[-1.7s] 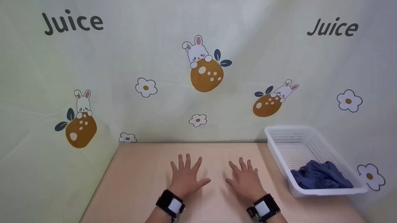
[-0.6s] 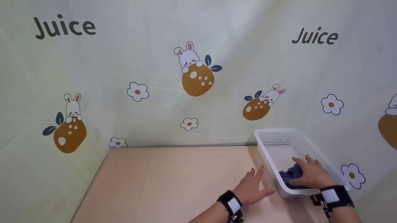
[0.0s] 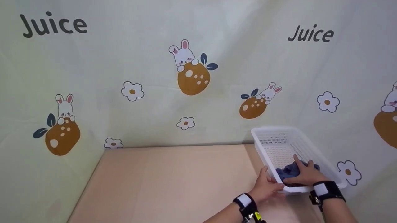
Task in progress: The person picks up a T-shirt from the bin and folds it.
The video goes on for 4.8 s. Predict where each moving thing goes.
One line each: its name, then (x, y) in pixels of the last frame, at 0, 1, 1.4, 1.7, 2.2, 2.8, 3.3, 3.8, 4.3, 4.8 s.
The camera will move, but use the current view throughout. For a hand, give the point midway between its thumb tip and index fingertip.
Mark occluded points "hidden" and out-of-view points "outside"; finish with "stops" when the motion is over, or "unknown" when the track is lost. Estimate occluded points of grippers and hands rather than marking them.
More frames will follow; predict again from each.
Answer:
blue T-shirt: (294, 173) (289, 177) (288, 174) (287, 158) (260, 156) (213, 179) (212, 185) (211, 179) (208, 181) (206, 177)
left hand: (274, 177) (276, 176) (276, 177) (275, 176) (255, 170) (204, 170) (191, 174) (178, 168) (169, 166) (152, 161)
right hand: (288, 170) (286, 185) (287, 181) (286, 165) (262, 161) (216, 175) (225, 169) (240, 160) (245, 165) (245, 164)

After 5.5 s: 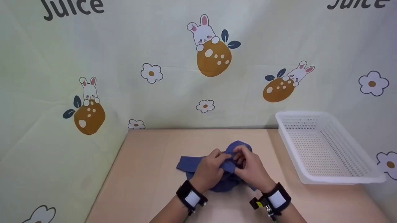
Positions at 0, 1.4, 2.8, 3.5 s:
blue T-shirt: (225, 167) (211, 163) (223, 158) (225, 170)
left hand: (223, 160) (165, 133) (149, 138) (145, 153)
right hand: (229, 162) (252, 159) (298, 142) (298, 164)

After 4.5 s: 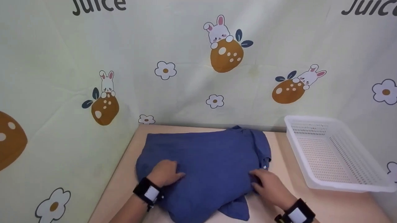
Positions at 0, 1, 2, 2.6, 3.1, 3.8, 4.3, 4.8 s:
blue T-shirt: hidden (211, 162) (217, 168) (215, 169) (214, 172) (215, 172) stops

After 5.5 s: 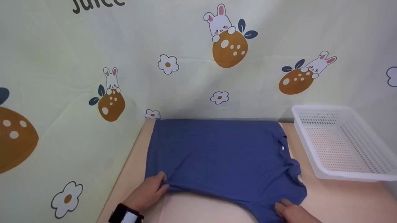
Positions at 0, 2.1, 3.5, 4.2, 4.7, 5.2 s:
blue T-shirt: (223, 162) (224, 168) (222, 155) (224, 164) (227, 175) (229, 175)
left hand: (166, 190) (148, 187) (180, 165) (179, 177) (180, 189) (180, 177)
right hand: outside (285, 220) (254, 168) (262, 187) (269, 203) (263, 189)

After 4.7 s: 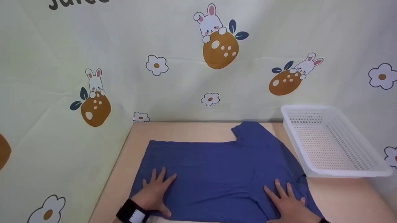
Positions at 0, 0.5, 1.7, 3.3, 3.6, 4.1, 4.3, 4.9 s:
blue T-shirt: (220, 178) (222, 178) (218, 176) (221, 192) stops
left hand: (172, 195) (172, 183) (164, 149) (148, 193) (166, 187) (174, 191) (177, 192) (182, 199)
right hand: (263, 205) (257, 191) (260, 144) (282, 216) (266, 201) (260, 204) (256, 201) (249, 195)

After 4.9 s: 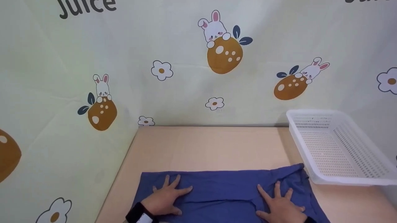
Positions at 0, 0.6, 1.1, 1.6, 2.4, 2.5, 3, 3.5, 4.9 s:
blue T-shirt: (226, 196) (226, 185) (228, 185) (231, 177) (233, 170) (233, 170) (233, 168) (230, 169) (228, 171)
left hand: (186, 204) (192, 203) (193, 203) (205, 210) (213, 212) (214, 213) (225, 214) (241, 207) (215, 221)
right hand: (254, 201) (251, 178) (237, 178) (235, 173) (225, 167) (225, 168) (221, 166) (217, 164) outside

